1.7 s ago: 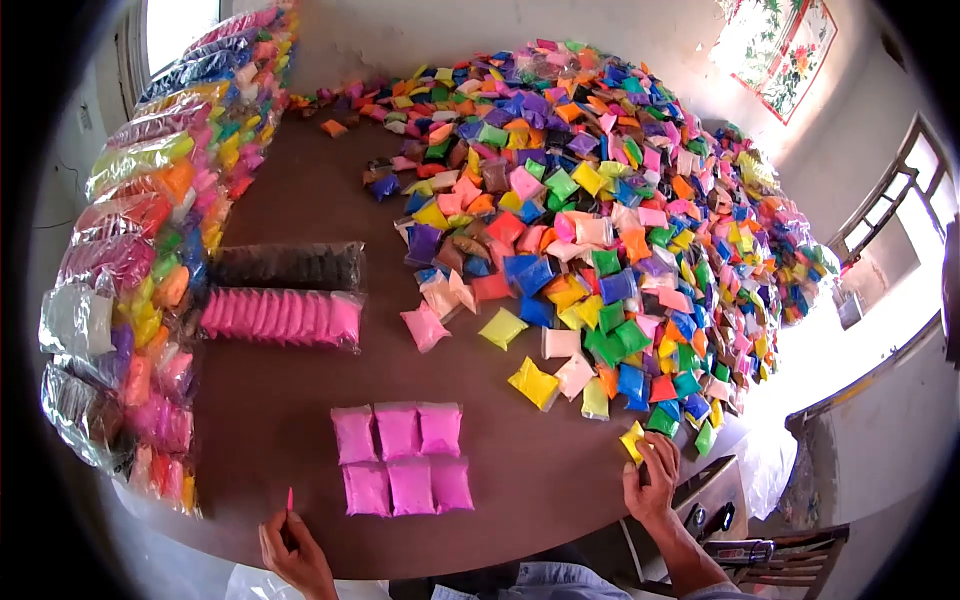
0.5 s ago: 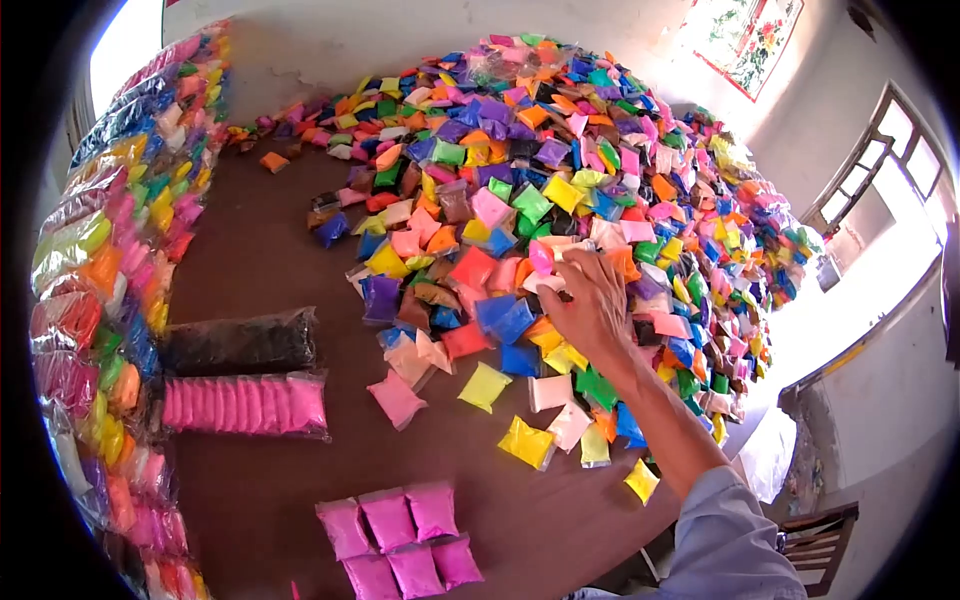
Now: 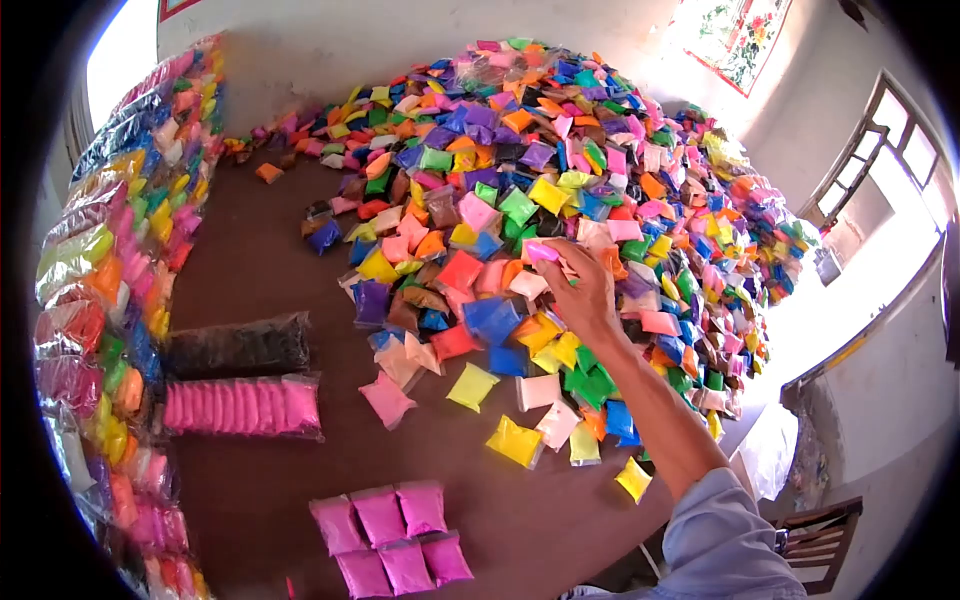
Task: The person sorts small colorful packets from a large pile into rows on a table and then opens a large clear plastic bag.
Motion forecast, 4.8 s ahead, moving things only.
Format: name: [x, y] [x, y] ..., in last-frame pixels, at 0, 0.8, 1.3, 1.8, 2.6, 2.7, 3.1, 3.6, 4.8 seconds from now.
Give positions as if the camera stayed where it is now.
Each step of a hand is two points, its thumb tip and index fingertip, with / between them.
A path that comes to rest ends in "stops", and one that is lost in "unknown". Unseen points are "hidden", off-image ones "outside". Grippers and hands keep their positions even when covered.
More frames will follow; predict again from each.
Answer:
pink clay packet: [542, 252] [576, 342] [529, 515] [508, 552] [676, 463] [706, 444] [757, 355] hidden hidden
right hand: [542, 264]/[544, 247] [590, 342]/[580, 328] [534, 528]/[523, 506] [514, 563]/[507, 548] [684, 464]/[673, 458] [711, 442]/[702, 437] [767, 358]/[754, 360] [702, 445]/[693, 447] [561, 269]/[565, 236]

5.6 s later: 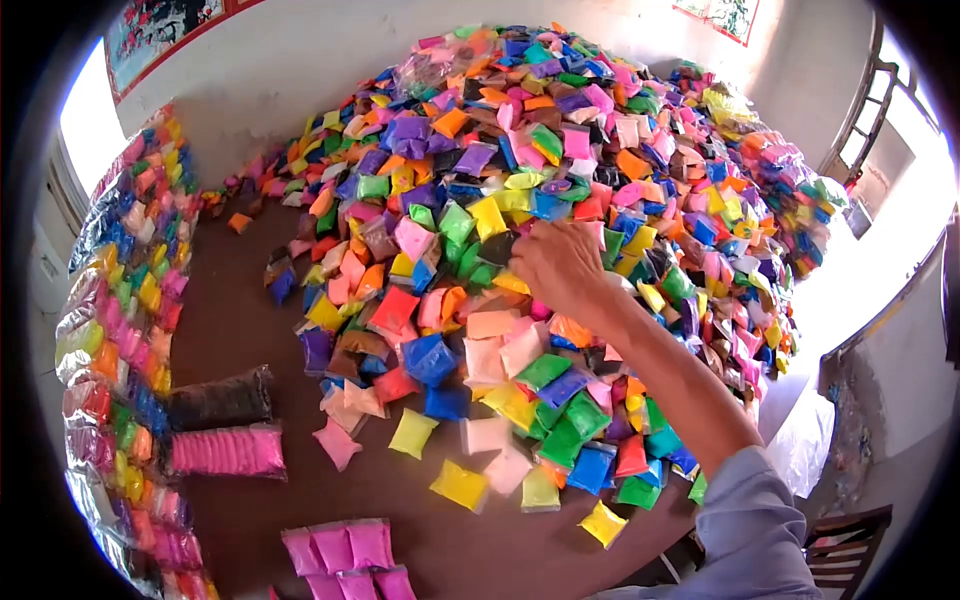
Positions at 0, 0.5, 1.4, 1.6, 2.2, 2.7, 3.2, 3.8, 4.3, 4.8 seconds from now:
pink clay packet: hidden hidden [533, 339] [494, 553] outside outside outside outside outside outside

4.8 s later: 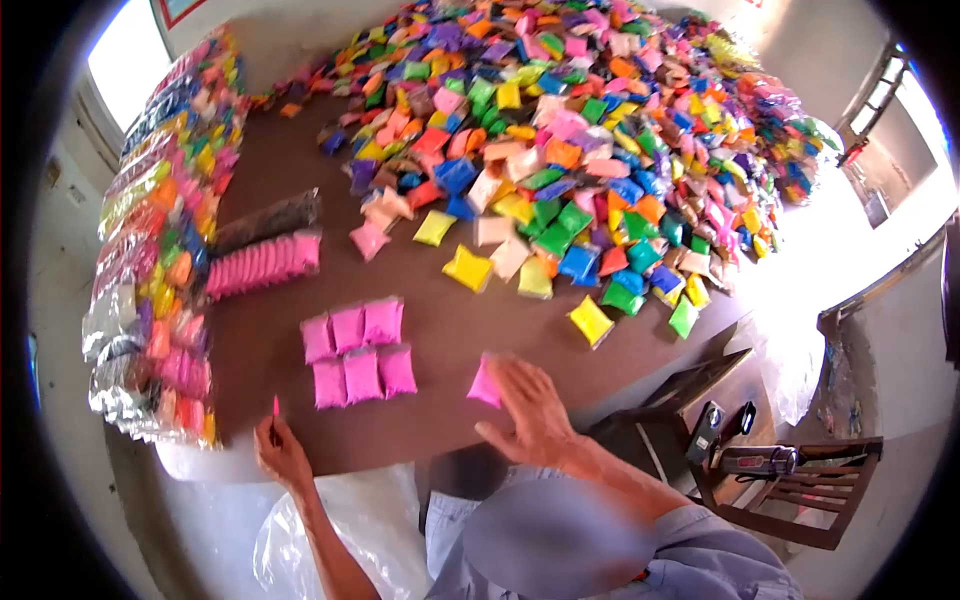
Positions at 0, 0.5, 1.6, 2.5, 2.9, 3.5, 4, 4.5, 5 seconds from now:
thin pink stick tool: [276, 408] [276, 405] [275, 406] [274, 406] [275, 405] [274, 406] [275, 406] [264, 408] [330, 443]
pink clay packet: [489, 382] [482, 380] [481, 377] [483, 375] [484, 369] [512, 393] [560, 391] stops
left hand: [274, 422]/[272, 419] [274, 420]/[273, 420] [274, 419]/[273, 418] [273, 418]/[272, 417] [273, 419]/[272, 417] [273, 419]/[272, 418] [274, 420]/[272, 417] [263, 422]/[262, 420] [327, 459]/[326, 457]
right hand: [484, 425]/[489, 372] [477, 425]/[484, 371] [473, 428]/[474, 377] [482, 414]/[485, 363] [482, 410]/[486, 360] [518, 416]/[521, 396] [578, 409]/[586, 402] [626, 413]/[626, 394] [555, 427]/[560, 399]

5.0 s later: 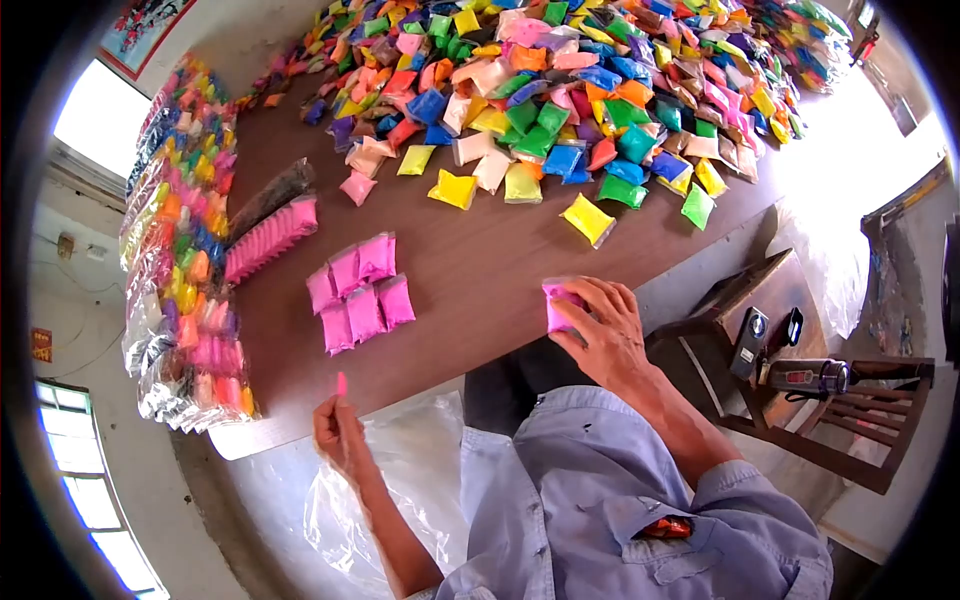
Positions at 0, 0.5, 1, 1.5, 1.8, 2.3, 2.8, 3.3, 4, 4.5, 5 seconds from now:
thin pink stick tool: [341, 385] [468, 319] [555, 312] [582, 323] [517, 321] [553, 328] [497, 274] [634, 294] [668, 298] [647, 301] [624, 314]
pink clay packet: [559, 306] [655, 293] [699, 311] [684, 314] [677, 321] [674, 324] [673, 328] [669, 333] [672, 339] [701, 329] [689, 322]
left hand: [338, 401]/[339, 400] [465, 333]/[463, 330] [552, 327]/[547, 323] [562, 334]/[559, 330] [513, 336]/[510, 331] [553, 343]/[549, 342] [493, 287]/[488, 289] [620, 294]/[611, 298] [655, 302]/[647, 304] [640, 314]/[634, 312] [600, 316]/[594, 331]
right hand: [560, 340]/[556, 307] [683, 287]/[670, 280] [722, 309]/[708, 306] [709, 309]/[694, 309] [703, 314]/[688, 316] [698, 317]/[685, 320] [697, 321]/[685, 323] [695, 327]/[681, 328] [696, 334]/[681, 334] [727, 329]/[713, 326] [715, 320]/[702, 315]

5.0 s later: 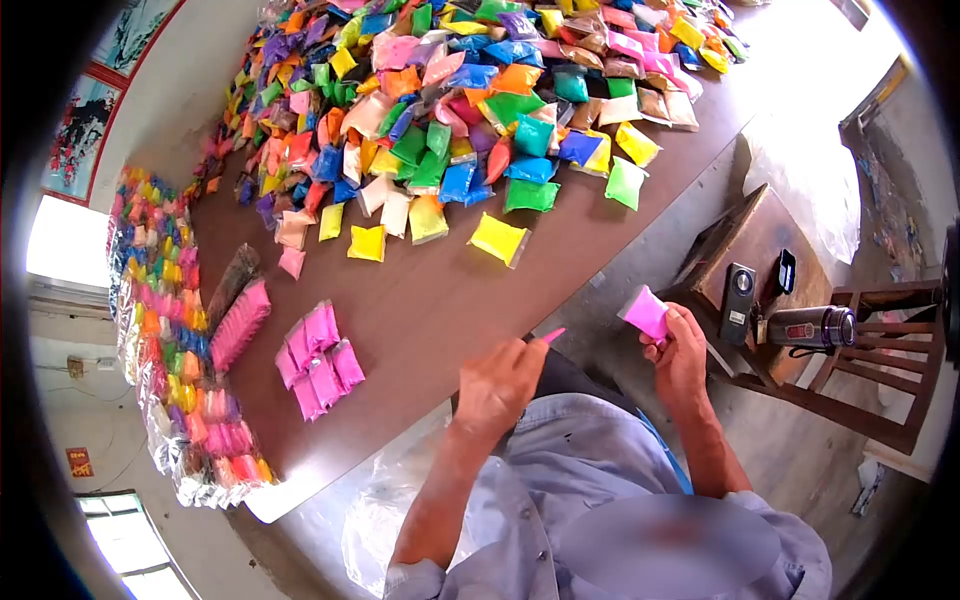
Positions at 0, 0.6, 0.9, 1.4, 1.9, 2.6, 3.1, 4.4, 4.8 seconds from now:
thin pink stick tool: [552, 336] [444, 361] [422, 364] [413, 346] hidden hidden [444, 320] hidden hidden
pink clay packet: [645, 313] [507, 325] [436, 345] [431, 340] [437, 335] [440, 336] [442, 336] [434, 340] [434, 340]
left hand: [525, 345]/[520, 363] [443, 375]/[438, 379] [419, 378]/[416, 380] [409, 361]/[407, 367] [429, 337]/[424, 337] [428, 339]/[427, 341] [432, 338]/[430, 337] [424, 359]/[419, 362] [421, 354]/[417, 360]
right hand: [672, 309]/[657, 305] [531, 330]/[528, 307] [450, 350]/[444, 328] [453, 355]/[438, 340] [452, 355]/[443, 342] stops

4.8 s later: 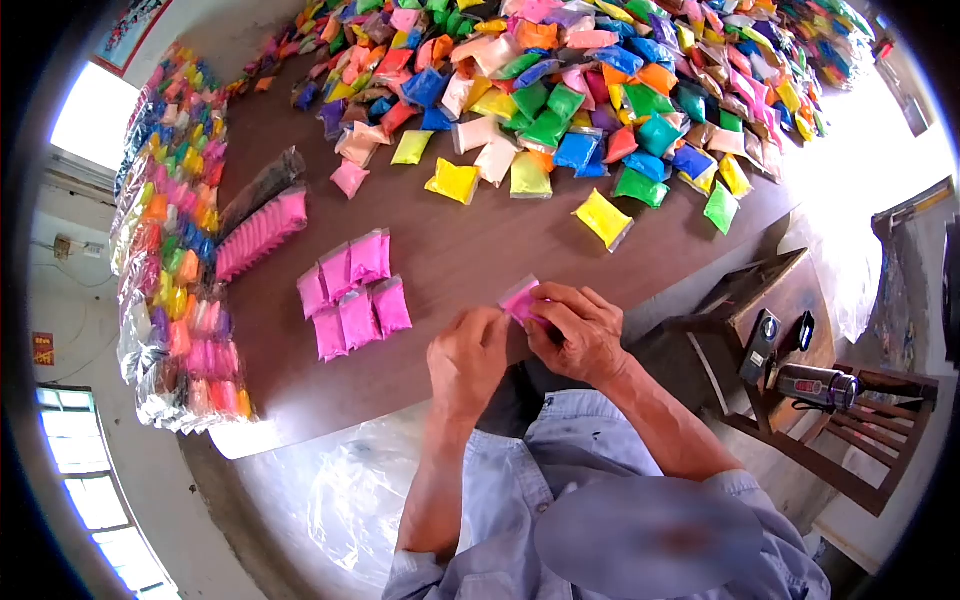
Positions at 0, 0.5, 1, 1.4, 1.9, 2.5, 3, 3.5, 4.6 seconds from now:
thin pink stick tool: hidden [492, 273] [460, 285] [582, 286] [588, 297] [618, 309] [447, 329] [445, 330] hidden
pink clay packet: [522, 303] [524, 302] [599, 292] [749, 290] [715, 294] [709, 299] [542, 297] [528, 305] [532, 304]
left hand: [498, 315]/[491, 320] [480, 292]/[477, 291] [460, 299]/[461, 303] [566, 306]/[565, 305] [570, 317]/[567, 315] [606, 323]/[600, 320] [442, 346]/[440, 340] [441, 348]/[438, 344] [510, 334]/[508, 325]
right hand: [536, 318]/[537, 308] [534, 321]/[538, 308] [618, 305]/[625, 295] [771, 294]/[763, 287] [741, 297]/[732, 289] [732, 300]/[725, 293] [555, 325]/[557, 306] [542, 347]/[530, 307] [552, 334]/[544, 314]

